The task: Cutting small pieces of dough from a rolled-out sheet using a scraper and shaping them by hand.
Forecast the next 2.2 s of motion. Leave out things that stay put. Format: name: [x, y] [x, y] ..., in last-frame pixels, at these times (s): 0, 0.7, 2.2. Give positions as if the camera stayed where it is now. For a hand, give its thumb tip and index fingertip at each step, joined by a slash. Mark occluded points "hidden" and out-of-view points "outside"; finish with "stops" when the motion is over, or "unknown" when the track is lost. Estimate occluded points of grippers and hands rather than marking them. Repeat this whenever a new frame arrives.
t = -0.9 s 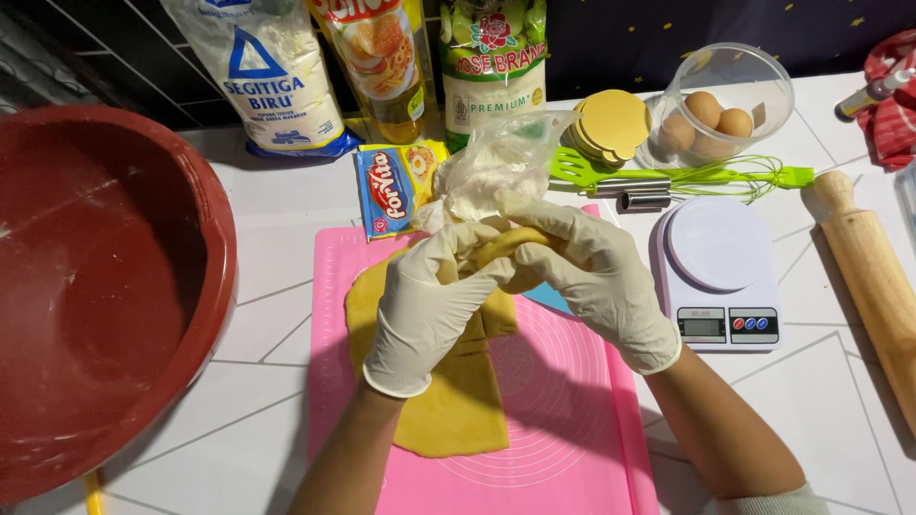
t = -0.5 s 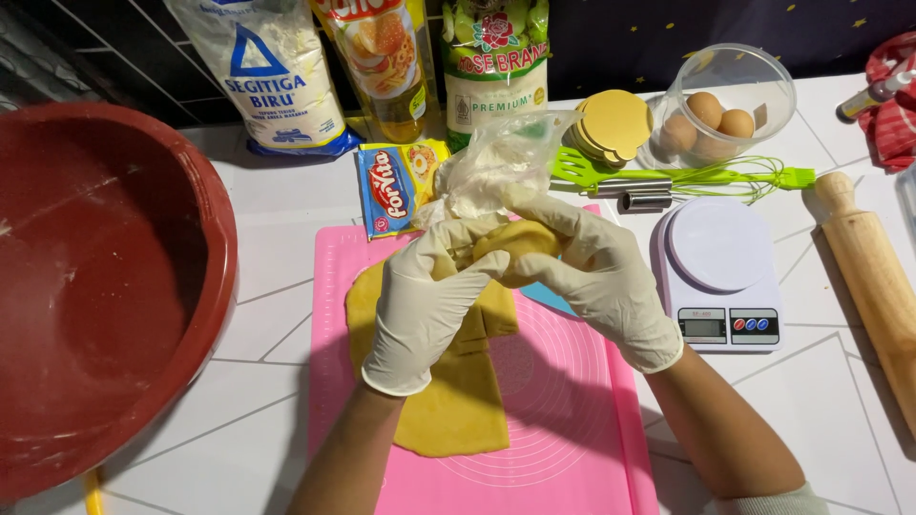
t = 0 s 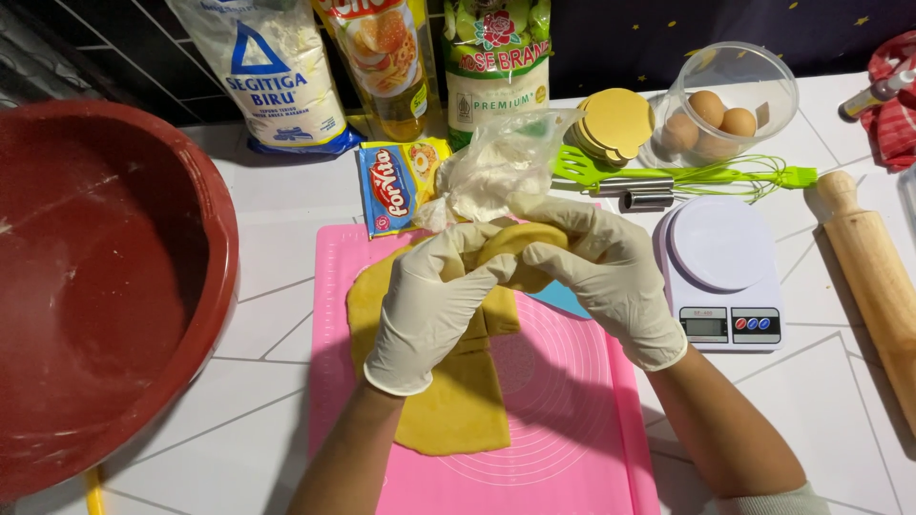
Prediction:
left hand: [512, 260]/[497, 235] [487, 235]/[485, 209] [518, 250]/[498, 209]
right hand: [518, 253]/[523, 204] [520, 252]/[533, 181] [526, 238]/[528, 202]

